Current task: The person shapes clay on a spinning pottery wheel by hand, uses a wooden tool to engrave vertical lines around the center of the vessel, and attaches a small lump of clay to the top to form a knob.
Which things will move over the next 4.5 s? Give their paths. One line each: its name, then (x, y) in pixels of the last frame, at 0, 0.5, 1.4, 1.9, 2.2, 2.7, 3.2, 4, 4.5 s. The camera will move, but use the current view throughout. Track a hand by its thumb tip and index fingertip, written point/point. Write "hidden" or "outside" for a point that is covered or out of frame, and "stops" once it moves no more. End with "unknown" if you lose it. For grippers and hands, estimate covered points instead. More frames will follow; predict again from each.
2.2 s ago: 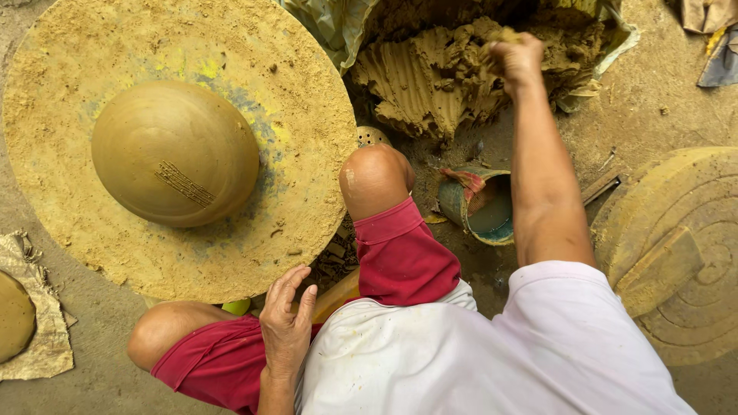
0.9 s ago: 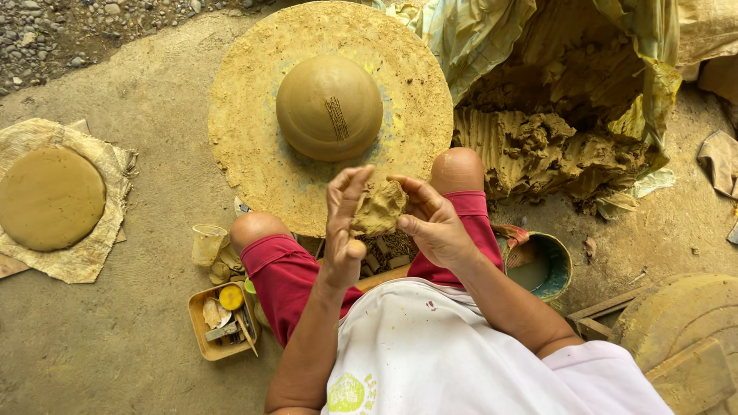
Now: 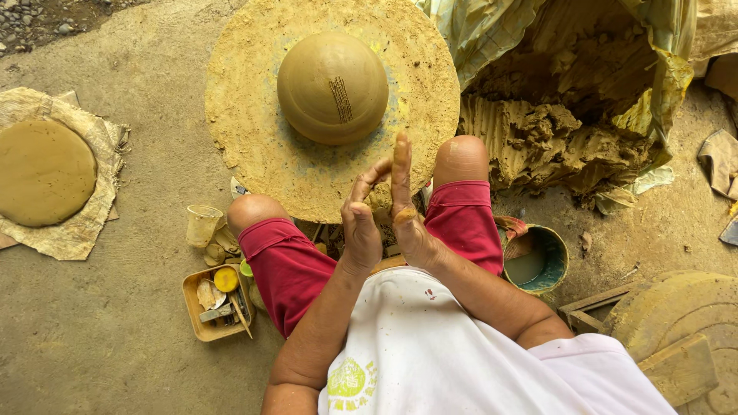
small lump of clay: (383, 217) (422, 212) (389, 215) (393, 224) (400, 183) (361, 187) (388, 217) (396, 201) (390, 211)
left hand: (353, 210)/(383, 163) (424, 241)/(419, 192) (347, 215)/(360, 151) (387, 210)/(393, 208) (397, 223)/(389, 161) (362, 204)/(351, 156) (375, 209)/(393, 208) (387, 198)/(378, 192) (377, 211)/(397, 193)
right hand: (416, 222)/(395, 149) (422, 172)/(389, 167) (420, 213)/(400, 180) (417, 165)/(368, 167) (431, 146)/(397, 159) (406, 197)/(398, 175) (442, 169)/(420, 131) (407, 190)/(395, 184) (439, 185)/(446, 121)

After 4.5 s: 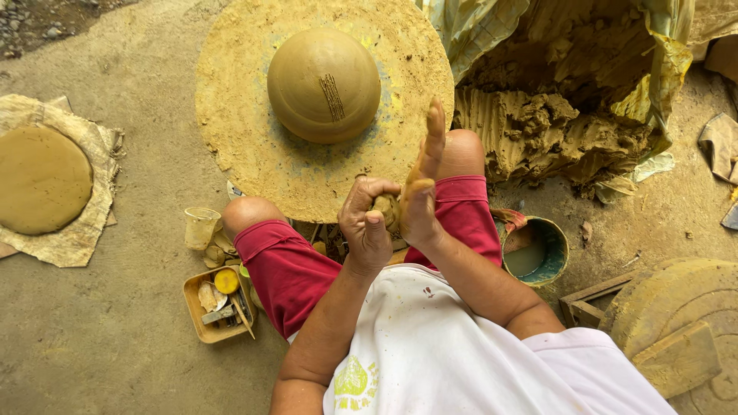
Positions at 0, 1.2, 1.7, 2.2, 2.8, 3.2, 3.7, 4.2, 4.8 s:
small lump of clay: (385, 211) (388, 203) (390, 191) (359, 202) (386, 216) (382, 202) (368, 211) (358, 207) (376, 219)
left hand: (371, 212)/(392, 191) (367, 222)/(391, 164) (396, 226)/(384, 158) (313, 231)/(304, 142) (413, 232)/(374, 160) (412, 213)/(358, 157) (404, 223)/(370, 163) (361, 199)/(325, 164) (361, 224)/(360, 202)
right hand: (435, 184)/(440, 115) (414, 179)/(401, 137) (413, 164)/(367, 164) (379, 224)/(378, 190) (393, 229)/(380, 197) (382, 197)/(384, 181) (390, 200)/(383, 168) (383, 233)/(379, 202) (393, 239)/(387, 199)

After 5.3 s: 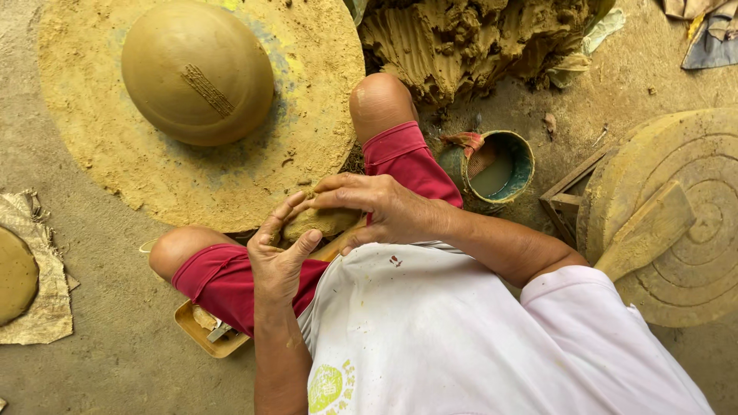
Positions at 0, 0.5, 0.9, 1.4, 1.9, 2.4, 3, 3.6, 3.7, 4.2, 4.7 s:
small lump of clay: (319, 221) (336, 212) (287, 209) (313, 171) (322, 195) (321, 205) (311, 184) (306, 160) (305, 160) (296, 172) (303, 175)
left hand: (320, 233)/(305, 202) (329, 234)/(314, 209) (259, 212)/(265, 188) (312, 210)/(286, 171) (319, 213)/(300, 182) (321, 224)/(302, 187) (307, 201)/(276, 165) (322, 193)/(293, 153) (314, 189)/(291, 153) (317, 187)/(284, 155) (309, 197)/(282, 158)
right hand: (342, 241)/(318, 203) (351, 219)/(345, 195) (456, 59)/(479, 8) (336, 190)/(316, 140) (341, 205)/(324, 177) (358, 210)/(332, 187) (334, 188)/(321, 165) (322, 154)/(303, 135) (320, 158)/(301, 139) (309, 152)/(302, 151) (328, 131)/(304, 163)

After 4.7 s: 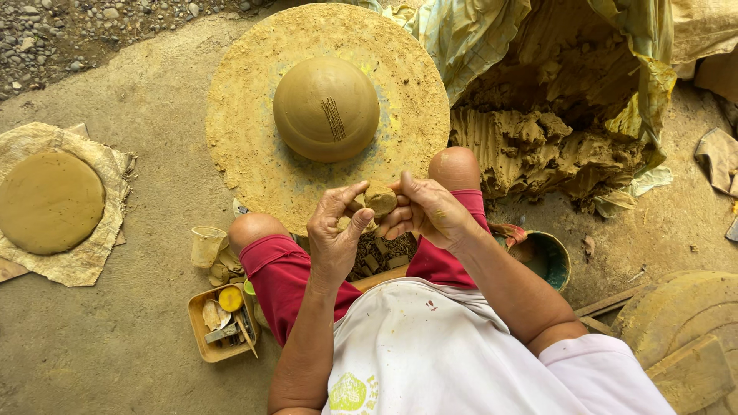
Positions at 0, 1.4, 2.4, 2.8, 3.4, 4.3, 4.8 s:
small lump of clay: (379, 201) (380, 215) (379, 223) (384, 208) stops
left hand: (382, 215)/(370, 183) (392, 234)/(380, 203) (379, 232)/(367, 213) (366, 223)/(357, 189) (387, 221)/(366, 190) (377, 222)/(371, 201) (372, 215)/(364, 194)
right hand: (410, 175)/(381, 194) (394, 214)/(393, 203) (389, 239)/(374, 207) (379, 238)/(387, 184) (398, 217)/(400, 176) (395, 214)/(398, 190) (405, 205)/(399, 181)

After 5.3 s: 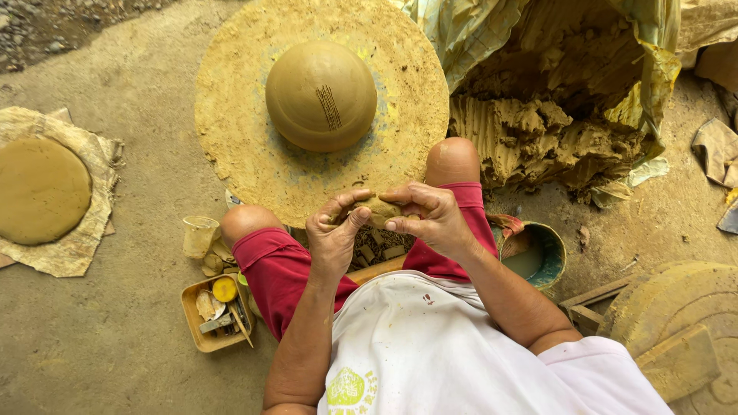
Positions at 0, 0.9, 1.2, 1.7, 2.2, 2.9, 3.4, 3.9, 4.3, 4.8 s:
small lump of clay: (376, 212) (326, 108) (319, 114) (319, 108) stops
left hand: (371, 209)/(367, 188) (305, 130)/(294, 115) (321, 126)/(307, 110) (318, 127)/(291, 106) (329, 125)/(309, 104) (315, 121)/(298, 105) (331, 153)/(322, 124) (331, 132)/(308, 111) (332, 123)/(313, 100) (328, 138)/(290, 109)
right hand: (390, 226)/(384, 196) (333, 101)/(319, 95) (320, 101)/(309, 107) (333, 105)/(308, 105) (324, 115)/(318, 98) (339, 110)/(343, 73) (361, 158)/(333, 125) (329, 124)/(333, 98) (324, 110)/(327, 93) (332, 140)/(338, 100)

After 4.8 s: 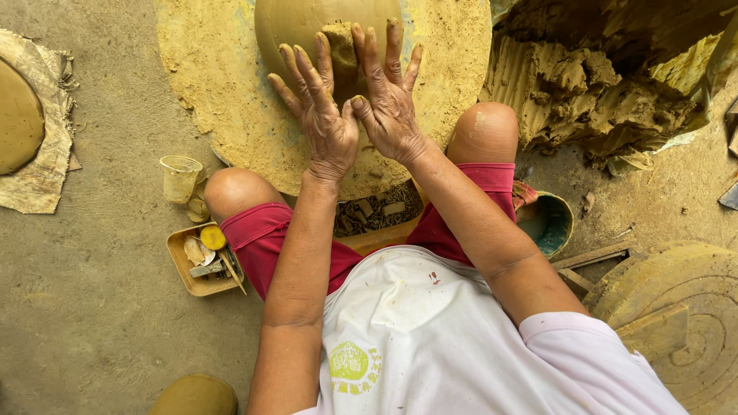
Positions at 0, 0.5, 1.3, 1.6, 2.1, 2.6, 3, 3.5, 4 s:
small lump of clay: (340, 48) (341, 48) (338, 38) (342, 43) (341, 47) (342, 41) (338, 36) stops
left hand: (344, 89)/(299, 56) (336, 87)/(301, 47) (344, 102)/(296, 53) (336, 99)/(303, 47) (318, 81)/(302, 35) (331, 85)/(295, 25) (340, 107)/(307, 54) (354, 101)/(309, 67) (353, 111)/(314, 75)
right hand: (351, 99)/(367, 38) (350, 90)/(367, 28) (370, 100)/(381, 36) (356, 101)/(368, 35) (349, 91)/(364, 16) (355, 80)/(366, 12) (352, 101)/(365, 33) (353, 122)/(370, 55) (355, 127)/(370, 63)

